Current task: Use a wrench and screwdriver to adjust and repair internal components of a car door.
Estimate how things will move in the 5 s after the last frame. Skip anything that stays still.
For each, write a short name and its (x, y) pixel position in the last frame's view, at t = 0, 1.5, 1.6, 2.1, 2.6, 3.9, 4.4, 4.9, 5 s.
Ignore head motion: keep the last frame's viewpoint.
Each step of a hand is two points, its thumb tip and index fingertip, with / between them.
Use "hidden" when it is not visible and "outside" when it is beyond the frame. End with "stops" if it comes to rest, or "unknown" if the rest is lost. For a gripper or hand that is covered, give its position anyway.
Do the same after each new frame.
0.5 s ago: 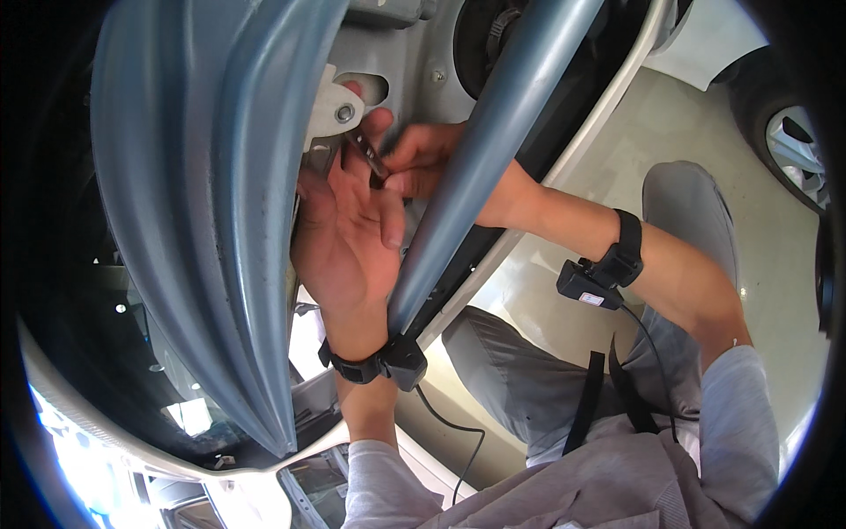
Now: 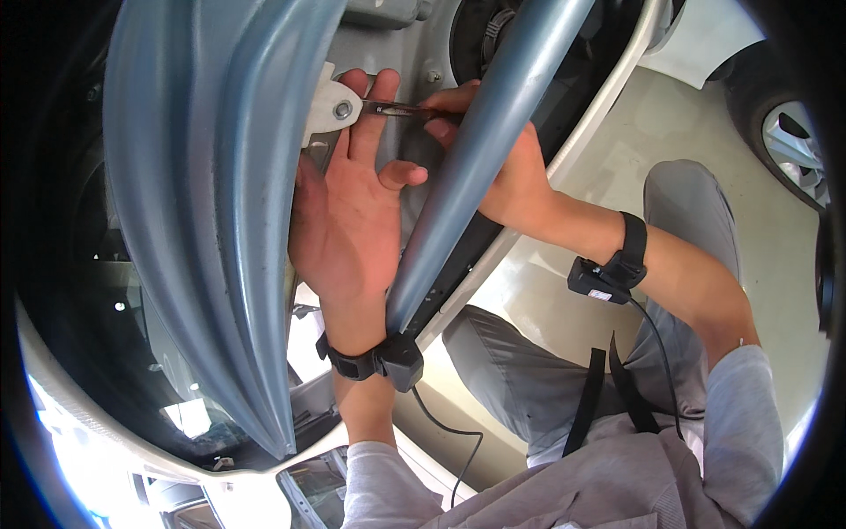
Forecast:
metal combination wrench: (410, 110) (405, 109) (408, 102) (444, 100) (403, 147) (416, 120) (429, 102) (393, 153) (393, 149)
left hand: (282, 168)/(314, 78) (276, 176)/(310, 83) (282, 171)/(310, 81) (350, 154)/(367, 61) (305, 165)/(340, 79) (310, 164)/(333, 78) (333, 177)/(340, 81) (304, 166)/(333, 81) (306, 166)/(329, 83)
right hand: (443, 144)/(436, 118) (442, 139)/(433, 113) (442, 123)/(435, 97) (462, 112)/(461, 97) (422, 184)/(415, 157) (438, 156)/(438, 129) (447, 120)/(448, 100) (408, 189)/(404, 167) (409, 185)/(406, 159)

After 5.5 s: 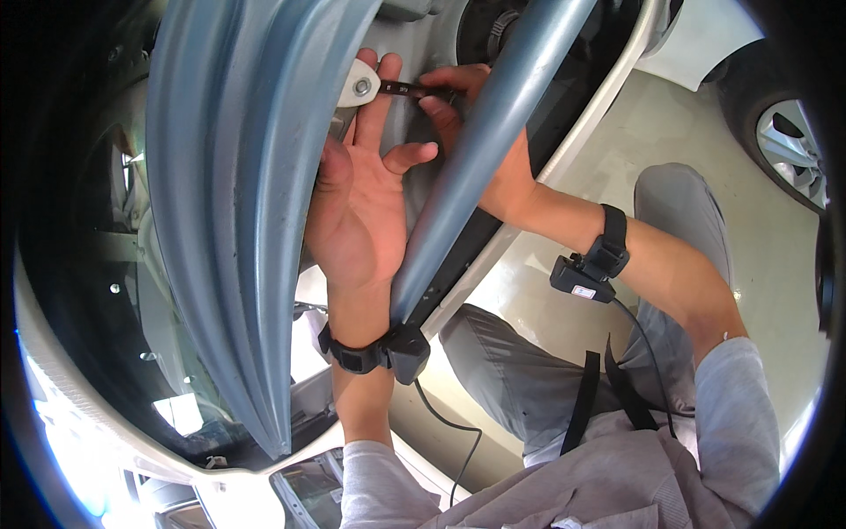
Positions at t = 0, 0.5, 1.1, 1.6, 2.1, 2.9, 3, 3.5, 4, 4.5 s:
metal combination wrench: (415, 90) (379, 142) (432, 75) (426, 75) (429, 69) (429, 75) (429, 74) (428, 74) (432, 69) (490, 155)
left hand: (317, 144)/(327, 59) (305, 153)/(322, 76) (325, 125)/(352, 76) (298, 114)/(342, 66) (314, 100)/(343, 60) (306, 113)/(338, 76) (313, 111)/(346, 76) (315, 111)/(343, 78) (307, 115)/(338, 76) (378, 125)/(393, 96)
right hand: (431, 109)/(434, 88) (394, 172)/(388, 154) (425, 131)/(428, 123) (422, 134)/(422, 124) (424, 127)/(431, 128) (423, 135)/(428, 129) (421, 132)/(425, 126) (420, 138)/(427, 129) (423, 132)/(426, 125) (492, 113)/(483, 106)

